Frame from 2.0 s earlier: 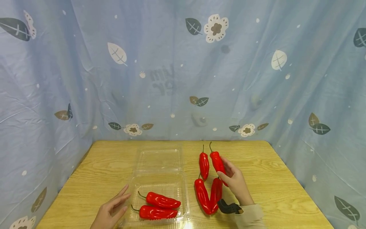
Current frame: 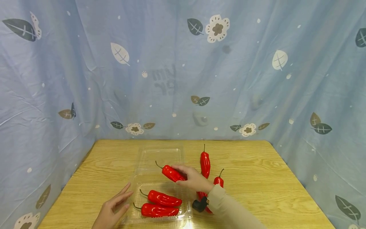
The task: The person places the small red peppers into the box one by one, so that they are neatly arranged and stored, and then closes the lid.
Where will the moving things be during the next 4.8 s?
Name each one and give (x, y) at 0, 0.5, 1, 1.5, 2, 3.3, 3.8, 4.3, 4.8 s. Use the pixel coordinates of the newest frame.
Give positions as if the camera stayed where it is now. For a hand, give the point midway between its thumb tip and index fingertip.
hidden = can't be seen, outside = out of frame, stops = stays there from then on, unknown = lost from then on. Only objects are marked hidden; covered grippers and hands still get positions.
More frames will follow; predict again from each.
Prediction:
red pepper: (174, 175) (169, 180) (167, 182) (165, 187) (166, 188) (169, 186) stops
right hand: (173, 175) (167, 181) (165, 183) (163, 188) (164, 190) (169, 176) (193, 175) (219, 181) (222, 186)

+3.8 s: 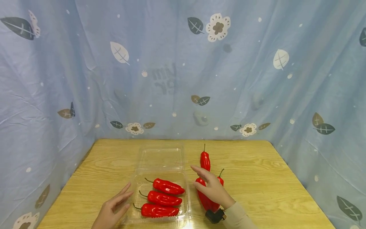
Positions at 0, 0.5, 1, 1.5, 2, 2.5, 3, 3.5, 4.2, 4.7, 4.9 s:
red pepper: (219, 184) (219, 184) (219, 184) (217, 190) (219, 189) (220, 187) (222, 187) (222, 186) (220, 185) (211, 186) (206, 186)
right hand: (193, 175) (219, 181) (222, 186) (220, 188) (221, 187) (223, 187) (226, 187) (225, 186) (222, 184) (212, 185) (208, 186)

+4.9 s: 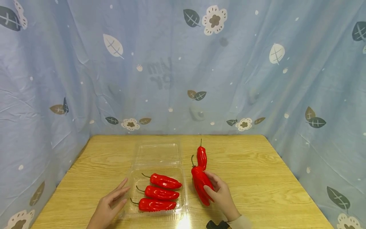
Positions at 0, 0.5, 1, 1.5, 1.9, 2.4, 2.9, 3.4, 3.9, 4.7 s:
red pepper: (204, 181) (189, 184) (181, 183) (174, 186) (168, 187) (162, 194) (162, 200) stops
right hand: (204, 180) (189, 182) (181, 182) (174, 184) (167, 187) (161, 194) (160, 200) (160, 202) (159, 201) (165, 187)

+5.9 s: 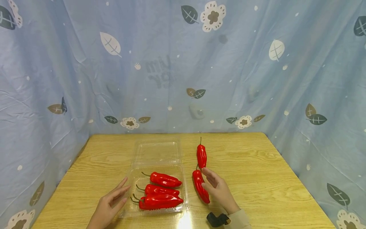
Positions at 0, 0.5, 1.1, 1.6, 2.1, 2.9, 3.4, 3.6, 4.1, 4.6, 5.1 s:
red pepper: (200, 186) (200, 186) (200, 186) (198, 184) (198, 184) (199, 182) (199, 182) (200, 182) (200, 180) (198, 178) (193, 175)
right hand: (203, 177) (205, 180) (201, 182) (200, 183) (200, 184) (202, 183) (202, 182) (202, 182) (204, 180) (201, 178) (196, 176)

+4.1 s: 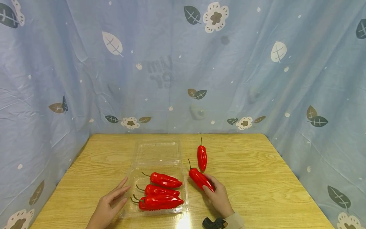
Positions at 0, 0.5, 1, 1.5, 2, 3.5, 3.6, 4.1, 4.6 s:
red pepper: (201, 181) (199, 179) (194, 176) (184, 173) (173, 174) (162, 188) stops
right hand: (204, 181) (202, 179) (197, 177) (187, 173) (175, 174) (161, 186) (161, 186) (161, 185) (164, 181)

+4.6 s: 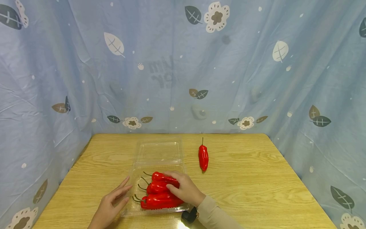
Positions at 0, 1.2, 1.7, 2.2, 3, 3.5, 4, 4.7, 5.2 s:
red pepper: (203, 158) (203, 158) (204, 157) (204, 157) (204, 157) (204, 158) (201, 157) (191, 157) (183, 162)
right hand: (165, 180) (202, 155) (207, 155) (205, 155) (206, 156) (205, 157) (203, 156) (192, 157) (182, 161)

